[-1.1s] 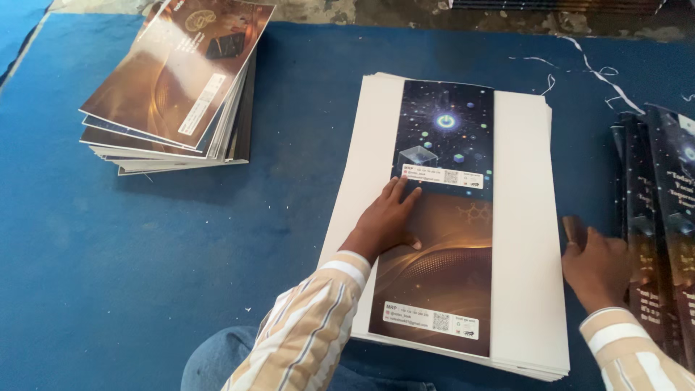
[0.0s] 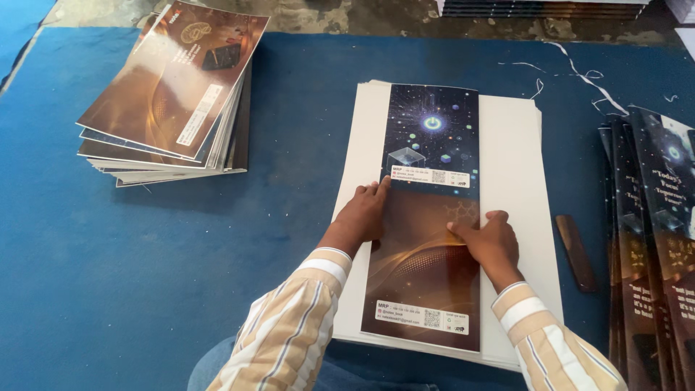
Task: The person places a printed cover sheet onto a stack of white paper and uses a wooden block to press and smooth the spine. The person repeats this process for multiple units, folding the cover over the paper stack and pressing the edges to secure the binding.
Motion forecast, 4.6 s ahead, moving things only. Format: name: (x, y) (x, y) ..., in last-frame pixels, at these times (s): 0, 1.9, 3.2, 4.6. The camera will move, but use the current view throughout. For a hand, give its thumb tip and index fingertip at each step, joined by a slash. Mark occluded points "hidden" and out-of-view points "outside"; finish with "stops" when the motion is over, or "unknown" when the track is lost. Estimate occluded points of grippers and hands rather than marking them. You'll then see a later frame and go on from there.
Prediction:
printed cover sheet: (427, 215) (674, 242) stops
printed cover sheet: (514, 201) (514, 201) (444, 221) (488, 228)
left hand: (374, 238)/(383, 179) (365, 220)/(383, 193) (376, 223)/(383, 190) (376, 205)/(368, 201)

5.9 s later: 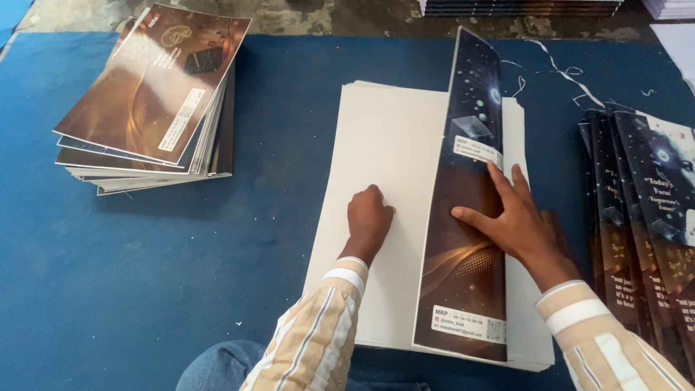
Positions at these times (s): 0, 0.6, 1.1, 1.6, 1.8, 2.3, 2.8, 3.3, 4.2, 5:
wooden block: (554, 230) (554, 230) (554, 230) (554, 230) (554, 230) (554, 230) (554, 230) (554, 230) (548, 222) (487, 212)
printed cover sheet: (465, 212) (442, 210) (443, 210) (437, 210) stops
left hand: (389, 209)/(380, 203) (406, 218)/(380, 202) (404, 219)/(381, 203) (395, 219)/(382, 202) (395, 217)/(384, 199) (394, 217)/(386, 201) (388, 212)/(391, 192) (400, 216)/(404, 196) (405, 236)/(420, 183) (411, 251)/(420, 181)
right hand: (454, 215)/(492, 164) (417, 227)/(446, 174) (453, 198)/(474, 166) (444, 200)/(466, 168) (443, 201)/(465, 169) (440, 203)/(462, 171) (438, 205)/(459, 172) (437, 204)/(457, 173) (547, 226)/(559, 227) (499, 231)/(491, 204)

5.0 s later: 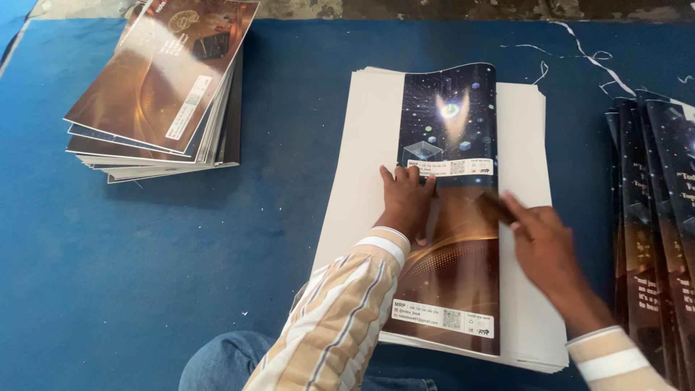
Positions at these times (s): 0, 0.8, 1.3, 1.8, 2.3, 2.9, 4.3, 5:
wooden block: (500, 210) (473, 245) (476, 235) (484, 216) (485, 198) (487, 169) (493, 118) (494, 88)
printed cover sheet: (446, 206) (447, 202) (446, 201) (446, 198) (445, 197) (447, 196) (447, 192) (448, 185)
right hand: (512, 227)/(505, 197) (481, 260)/(477, 235) (484, 252)/(482, 225) (491, 232)/(491, 207) (494, 212)/(493, 188) (496, 184)/(496, 160) (496, 135)/(501, 113) (497, 106)/(504, 87)

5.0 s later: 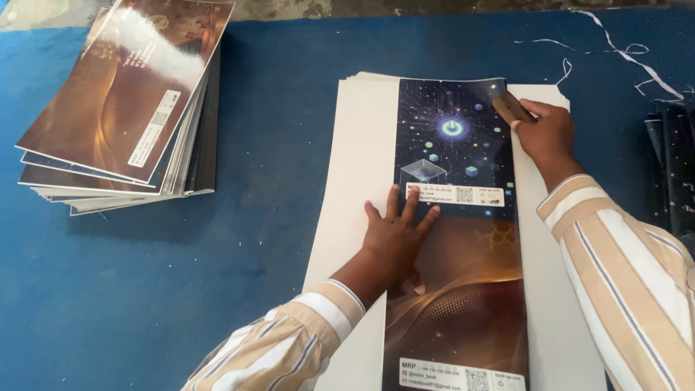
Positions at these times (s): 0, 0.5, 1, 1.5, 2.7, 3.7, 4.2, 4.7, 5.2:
wooden block: (511, 109) (511, 89) (508, 81) (503, 110) (507, 171) (505, 244) (506, 287) (507, 328) (505, 343)
printed cover sheet: (457, 226) (456, 223) (453, 222) (456, 225) (460, 235) (465, 246) stops
left hand: (418, 295)/(437, 206) (418, 290)/(435, 204) (417, 289)/(434, 203) (418, 291)/(438, 204) (421, 297)/(442, 209) (427, 299)/(427, 218) stops
right hand: (513, 124)/(522, 101) (510, 99)/(522, 81) (505, 94)/(519, 78) (504, 123)/(512, 99) (511, 183)/(511, 155) (515, 251)/(506, 222) (514, 292)/(501, 262) (513, 332)/(499, 301) (518, 350)/(501, 321)

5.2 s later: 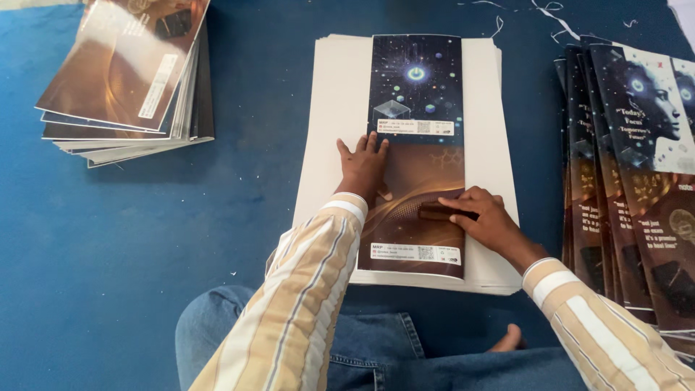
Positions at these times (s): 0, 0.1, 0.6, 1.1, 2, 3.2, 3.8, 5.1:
wooden block: (441, 212) (441, 214) (445, 246) (450, 269) (454, 262) (527, 155) (521, 182) (521, 182)
printed cover sheet: (415, 155) (415, 157) (416, 159) (417, 160) (420, 159) (421, 156) (420, 158) outside
left hand: (385, 201)/(386, 139) (385, 202)/(385, 139) (385, 203)/(385, 140) (387, 202)/(383, 147) (389, 201)/(379, 163) (392, 198)/(379, 161) (385, 187)/(373, 156) (374, 190)/(363, 157)
right hand: (452, 221)/(440, 203) (452, 224)/(440, 205) (457, 255)/(442, 236) (462, 275)/(446, 260) (465, 273)/(449, 254) (528, 171)/(533, 155) (465, 177)/(486, 172) (669, 190)/(689, 156)

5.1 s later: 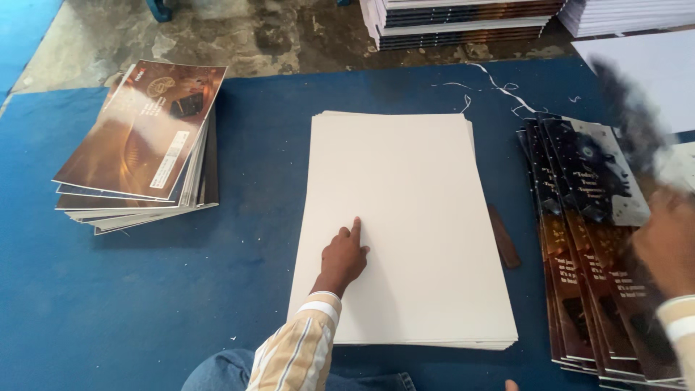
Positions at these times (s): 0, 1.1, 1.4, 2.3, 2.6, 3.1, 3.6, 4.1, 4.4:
printed cover sheet: (657, 179) (649, 250) (649, 250) (649, 250) (649, 250) (649, 250) (649, 250) (649, 250) hidden
printed cover sheet: (397, 225) (399, 226) (416, 224) (436, 229) (429, 229) (433, 213) (397, 217) (404, 217) (403, 219)
left hand: (365, 249)/(354, 218) (366, 253)/(355, 223) (341, 235)/(328, 218) (349, 231)/(339, 231) (353, 233)/(341, 228) (352, 234)/(357, 227) (370, 217)/(366, 230) (381, 218)/(344, 206) (375, 221)/(345, 214)
right hand: (636, 243)/(646, 212) (481, 269)/(504, 260) (509, 258)/(514, 254) (527, 246)/(540, 253) (504, 233)/(519, 237) (399, 236)/(424, 233) (372, 248)/(378, 238) (410, 219)/(429, 182) (404, 223)/(426, 184)

